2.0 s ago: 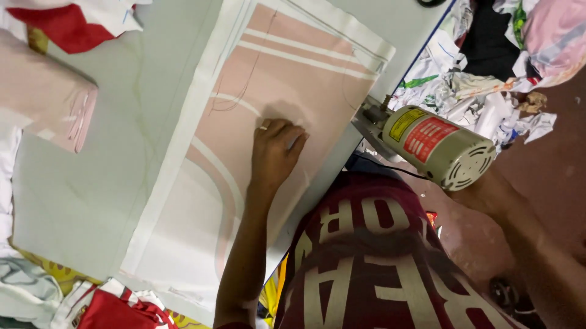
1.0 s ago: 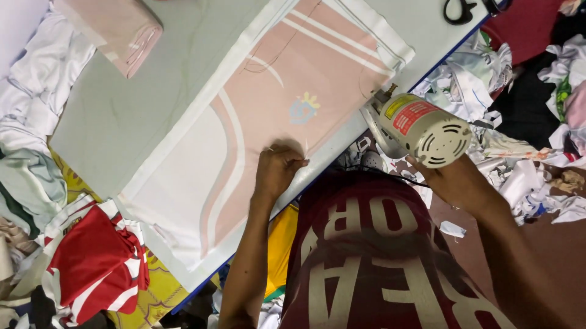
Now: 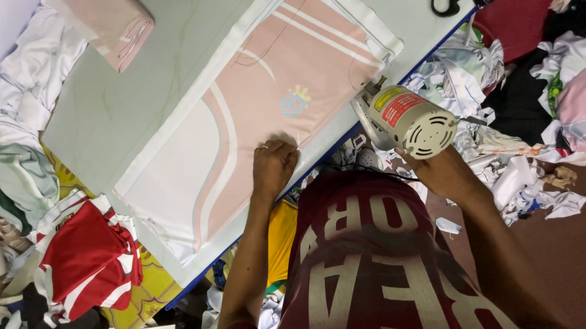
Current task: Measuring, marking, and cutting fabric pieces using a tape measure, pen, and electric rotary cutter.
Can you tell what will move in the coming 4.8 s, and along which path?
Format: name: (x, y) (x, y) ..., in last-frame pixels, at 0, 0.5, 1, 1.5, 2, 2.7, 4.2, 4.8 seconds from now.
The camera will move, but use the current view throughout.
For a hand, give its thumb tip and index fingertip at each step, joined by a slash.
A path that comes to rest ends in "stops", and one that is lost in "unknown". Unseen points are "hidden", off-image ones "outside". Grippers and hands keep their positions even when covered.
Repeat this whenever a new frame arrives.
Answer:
electric rotary cutter: (407, 120) (414, 128) (413, 139) (411, 140) (405, 118) (401, 124) (383, 114) (358, 85)
left hand: (294, 154)/(296, 151) (341, 110)/(339, 104) (355, 96)/(351, 93) (361, 75)/(361, 72) (349, 95)/(330, 68) (343, 85)/(322, 62) (327, 30)/(329, 17) (328, 32)/(331, 19)
right hand: (400, 153)/(400, 135) (407, 162)/(409, 155) (418, 161)/(422, 156) (421, 158)/(425, 153) (413, 139)/(415, 133) (420, 139)/(422, 133) (380, 142)/(378, 135) (342, 120)/(344, 121)

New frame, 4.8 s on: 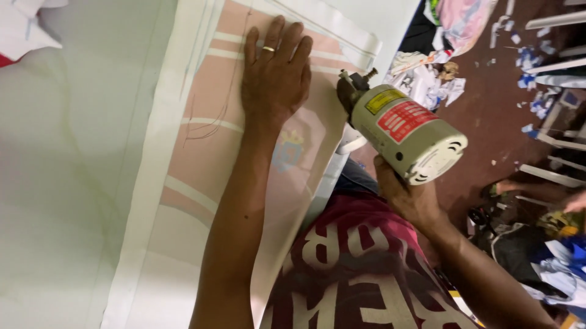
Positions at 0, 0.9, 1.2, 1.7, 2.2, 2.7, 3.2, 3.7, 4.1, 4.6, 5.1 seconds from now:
electric rotary cutter: (401, 131) (392, 117) (391, 110) (389, 97) (389, 87) (402, 50) (413, 40) (413, 40) (412, 34) (453, 26) (436, 23)
left hand: (305, 57)/(307, 40) (303, 56)/(304, 40) (304, 57)/(305, 40) (303, 57)/(303, 41) (302, 60)/(302, 40) (305, 59)/(304, 39) (307, 60)/(308, 43) (323, 68)/(281, 39) (316, 46)/(269, 34) (328, 47)/(266, 39) (338, 45)/(265, 38)
right hand: (380, 164)/(389, 169) (360, 158)/(360, 166) (351, 150)/(350, 175) (347, 135)/(344, 162) (344, 127)/(344, 152) (353, 88)/(356, 106) (382, 88)/(379, 89) (402, 101)/(403, 58) (389, 96)/(372, 98) (459, 76)/(471, 62) (440, 66)/(434, 39)

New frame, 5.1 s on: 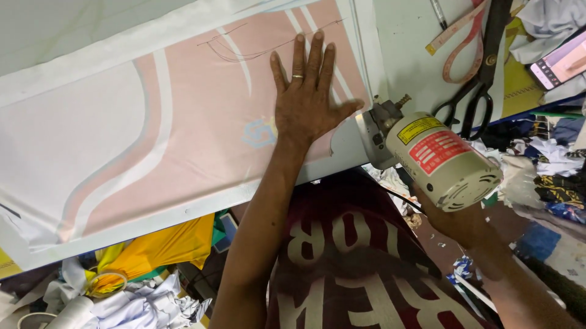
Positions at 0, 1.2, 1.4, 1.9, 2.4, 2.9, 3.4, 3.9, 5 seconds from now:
electric rotary cutter: (433, 157) (432, 156) (431, 152) (428, 134) (418, 99) (409, 68) (396, 21) outside outside
left hand: (367, 103)/(331, 45) (366, 104)/(329, 45) (366, 104)/(329, 45) (367, 104)/(329, 44) (366, 104)/(329, 42) (365, 103)/(330, 42) (363, 105)/(331, 42) (363, 106)/(331, 42) (353, 111)/(347, 92)
right hand: (410, 187)/(423, 167) (417, 184)/(421, 170) (412, 178)/(414, 165) (404, 169)/(420, 140) (393, 140)/(407, 143) (384, 106)/(390, 102) (372, 71)/(375, 62) (390, 10)/(384, 0) (358, 32)/(364, 18)

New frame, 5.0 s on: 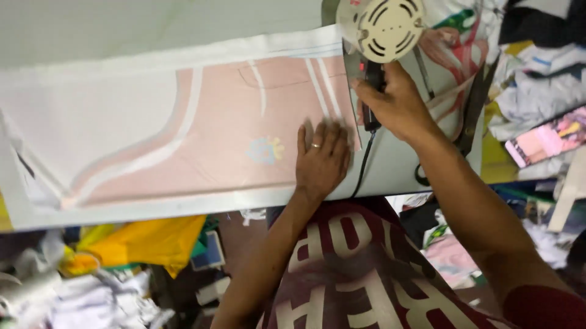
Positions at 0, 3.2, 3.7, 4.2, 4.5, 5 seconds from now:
electric rotary cutter: (383, 37) hidden hidden hidden (361, 86) (346, 89)
left hand: (349, 144)/(347, 127) (349, 144)/(349, 127) (254, 112)/(241, 89) (238, 100)/(222, 76) stops

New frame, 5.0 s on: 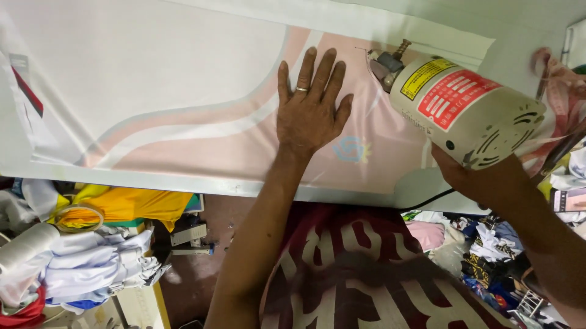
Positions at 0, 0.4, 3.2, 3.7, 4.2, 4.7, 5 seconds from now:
electric rotary cutter: (456, 105) (448, 106) hidden outside stops
pink and white printed fabric panel: (256, 101) (256, 101) (256, 101) (256, 101) (256, 101) (248, 91) (243, 94)
pink and white fabric offcut: hidden hidden hidden (388, 215) (385, 241) hidden hidden
left hand: (352, 95)/(344, 59) (351, 95)/(341, 60) (264, 243)/(260, 237) (243, 238)/(243, 230) (237, 235)/(237, 228) (246, 231)/(247, 224) (247, 221)/(245, 214)
right hand: (436, 151)/(444, 146) (431, 143)/(438, 156) (400, 156)/(413, 150) (400, 231)/(402, 230) (389, 247)/(393, 245) (441, 124)/(472, 108) (446, 122)/(467, 111)

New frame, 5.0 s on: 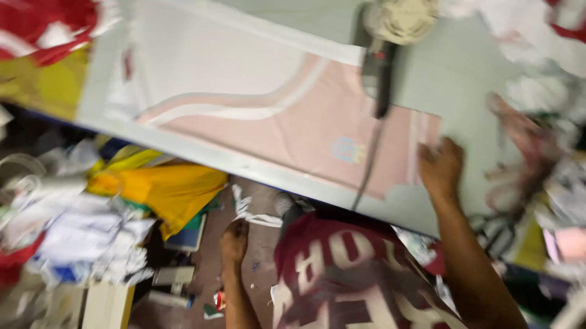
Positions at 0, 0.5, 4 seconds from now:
pink and white printed fabric panel: (270, 101) (290, 103) (283, 102)
left hand: (246, 224)/(246, 220) (136, 133)/(139, 133) (236, 79)/(222, 62)
right hand: (424, 148)/(441, 143) (419, 147)/(437, 144) (573, 277)/(554, 269)

